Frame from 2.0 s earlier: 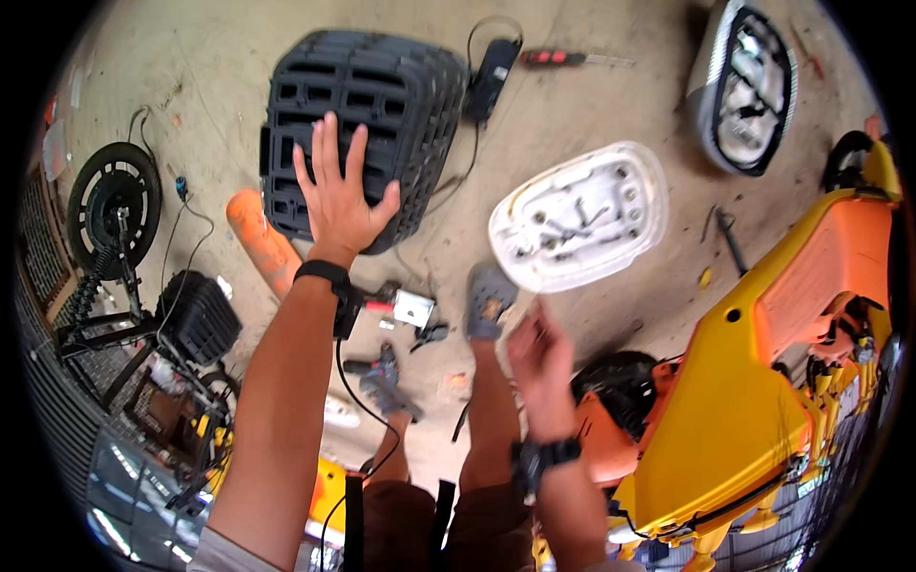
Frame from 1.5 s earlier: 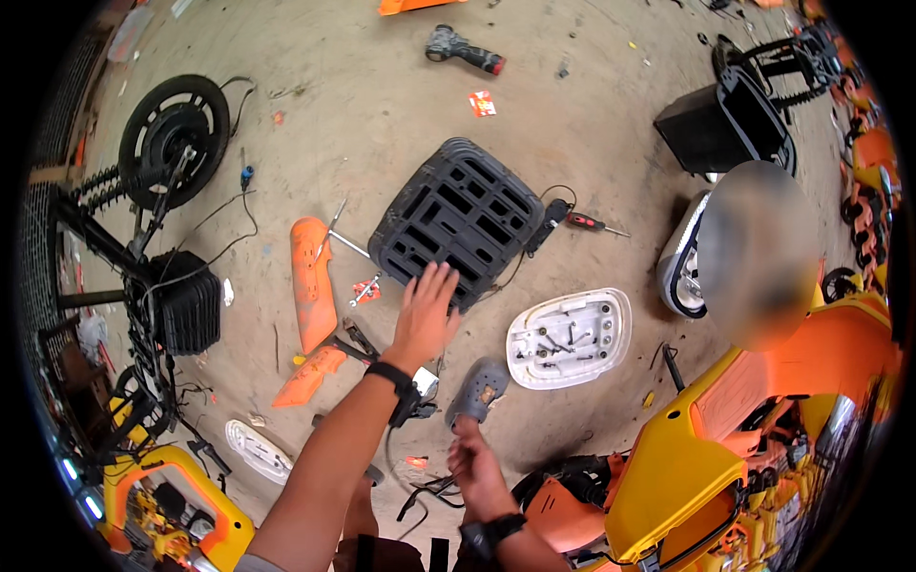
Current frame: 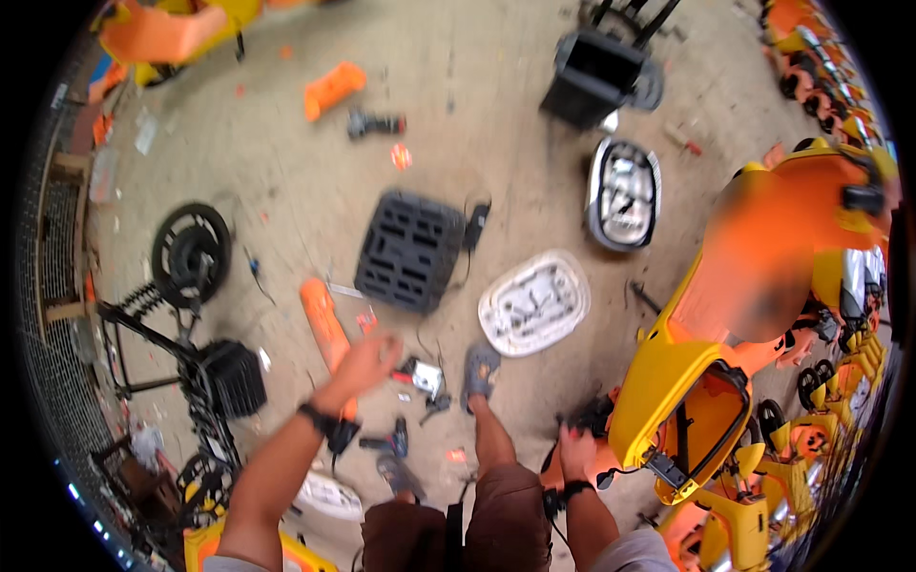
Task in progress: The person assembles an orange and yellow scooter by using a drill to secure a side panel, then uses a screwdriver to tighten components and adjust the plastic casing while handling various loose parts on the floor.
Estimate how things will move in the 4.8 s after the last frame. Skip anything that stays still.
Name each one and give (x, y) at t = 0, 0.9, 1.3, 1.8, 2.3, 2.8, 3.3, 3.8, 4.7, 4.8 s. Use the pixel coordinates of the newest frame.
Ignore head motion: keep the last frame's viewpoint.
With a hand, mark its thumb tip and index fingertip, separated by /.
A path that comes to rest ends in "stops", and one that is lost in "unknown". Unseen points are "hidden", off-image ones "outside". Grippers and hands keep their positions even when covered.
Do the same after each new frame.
red and black screwdriver: hidden outside outside outside outside (457, 569) outside (604, 505) (579, 462) (578, 460)
left hand: (397, 348)/(392, 347) (261, 533)/(263, 535) outside outside (452, 560)/(448, 557) outside outside (611, 501)/(604, 504) (585, 458)/(579, 457) (584, 455)/(577, 453)
right hand: (563, 425)/(573, 430) outside outside outside outside (645, 562)/(646, 556) (648, 505)/(649, 500) (641, 452)/(638, 449) (641, 419)/(639, 415) (641, 419)/(639, 416)

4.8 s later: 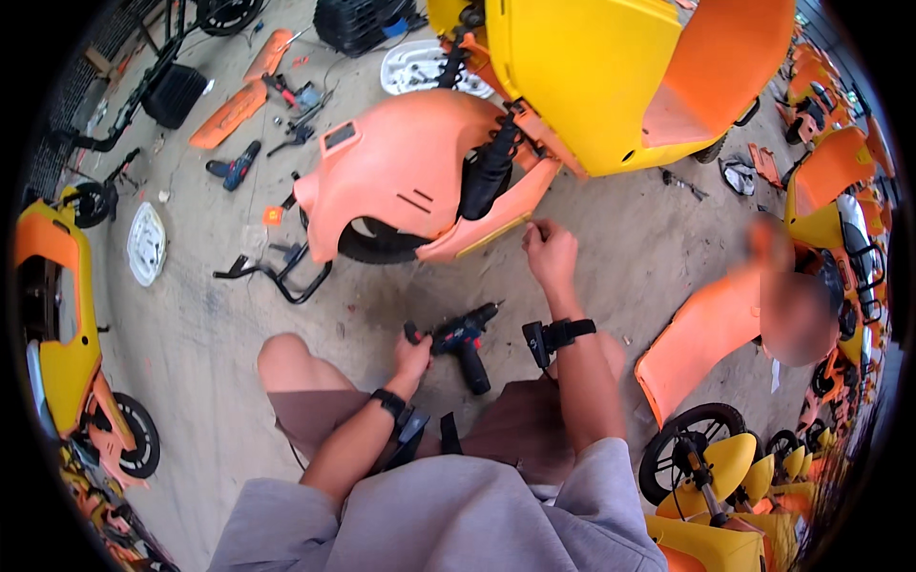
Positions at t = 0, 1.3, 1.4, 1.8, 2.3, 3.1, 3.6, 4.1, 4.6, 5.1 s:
red and black screwdriver: (414, 333) (351, 288) stops
small metal screw: hidden (533, 214) (533, 215) (533, 215) (524, 222) (524, 222) (519, 223) (517, 223) (486, 255) (471, 254)
left hand: (429, 337)/(420, 333) (448, 245)/(430, 240) (447, 245)/(432, 240) (448, 246)/(437, 242) (452, 244)/(444, 242) (452, 245)/(444, 244) (451, 244)/(445, 244) (452, 243)/(446, 242) (451, 245)/(437, 247) (452, 253)/(434, 243)
right hand: (530, 227)/(529, 229) (538, 216)/(540, 215) (537, 218)/(538, 219) (536, 220)/(534, 220) (524, 228)/(530, 228) (525, 228)/(529, 229) (520, 229)/(525, 228) (511, 224)/(505, 234) (490, 256)/(486, 253) (474, 259)/(467, 264)

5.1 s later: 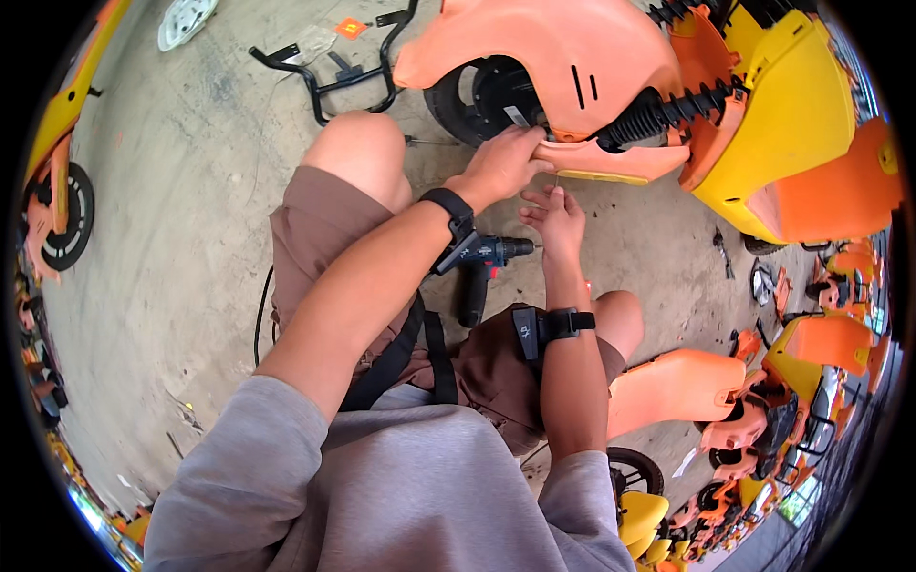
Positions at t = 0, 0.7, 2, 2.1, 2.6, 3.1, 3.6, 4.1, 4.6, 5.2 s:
small metal screw: (557, 182) (593, 185) (539, 174) (539, 171) (546, 171) (549, 172) (535, 179) hidden hidden (553, 190)
left hand: (552, 167)/(538, 146) (549, 166)/(539, 142) (534, 162)/(523, 134) (536, 163)/(523, 136) (540, 165)/(528, 140) (540, 166)/(530, 138) (534, 192)/(530, 191) (537, 187)/(527, 191) (552, 180)/(551, 194) (552, 201)/(552, 208)
right hand: (559, 189)/(544, 188) (594, 189)/(581, 190) (540, 178)/(525, 179) (539, 175)/(524, 175) (545, 175)/(530, 173) (547, 173)/(533, 171) (544, 174)/(532, 170) (549, 183)/(546, 181) unknown

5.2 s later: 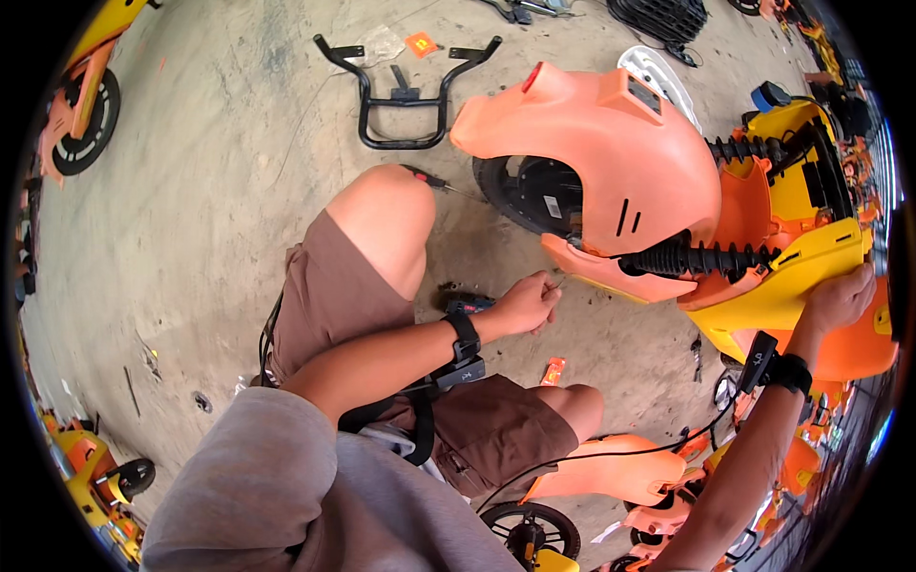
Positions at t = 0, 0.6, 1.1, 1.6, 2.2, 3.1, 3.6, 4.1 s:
left hand: (558, 292)/(554, 296) (565, 283)/(559, 289) (563, 282)/(559, 283) (552, 282)/(550, 278) (567, 280)/(569, 294) (569, 274)/(559, 296) (566, 283)/(566, 300) (566, 278)/(559, 278)

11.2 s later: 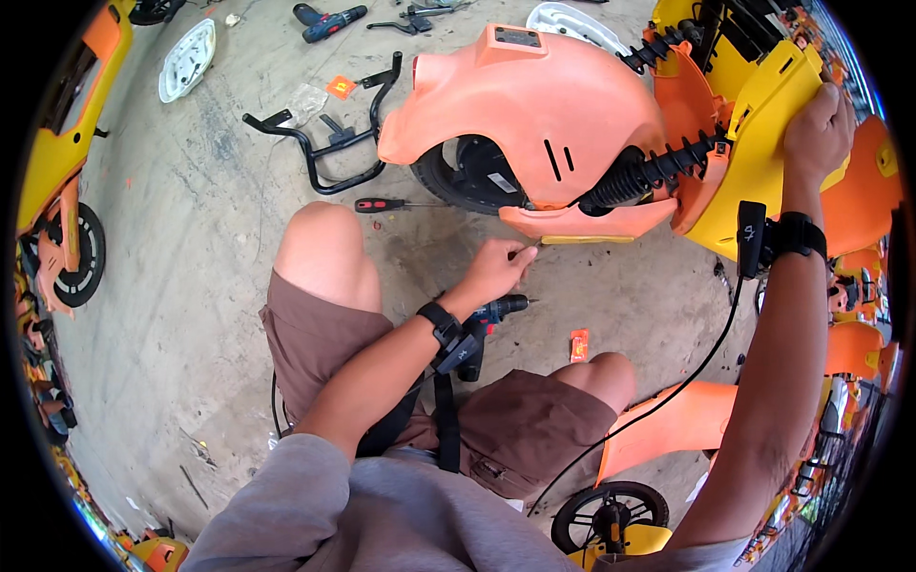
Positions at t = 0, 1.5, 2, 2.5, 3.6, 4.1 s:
red and black screwdriver: (392, 204) (486, 281) (497, 285) (496, 278) (488, 253) (511, 273)
left hand: (533, 256)/(527, 270) (509, 282)/(490, 293) (521, 280)/(507, 300) (521, 276)/(500, 289) (516, 254)/(491, 258) (528, 272)/(499, 286)

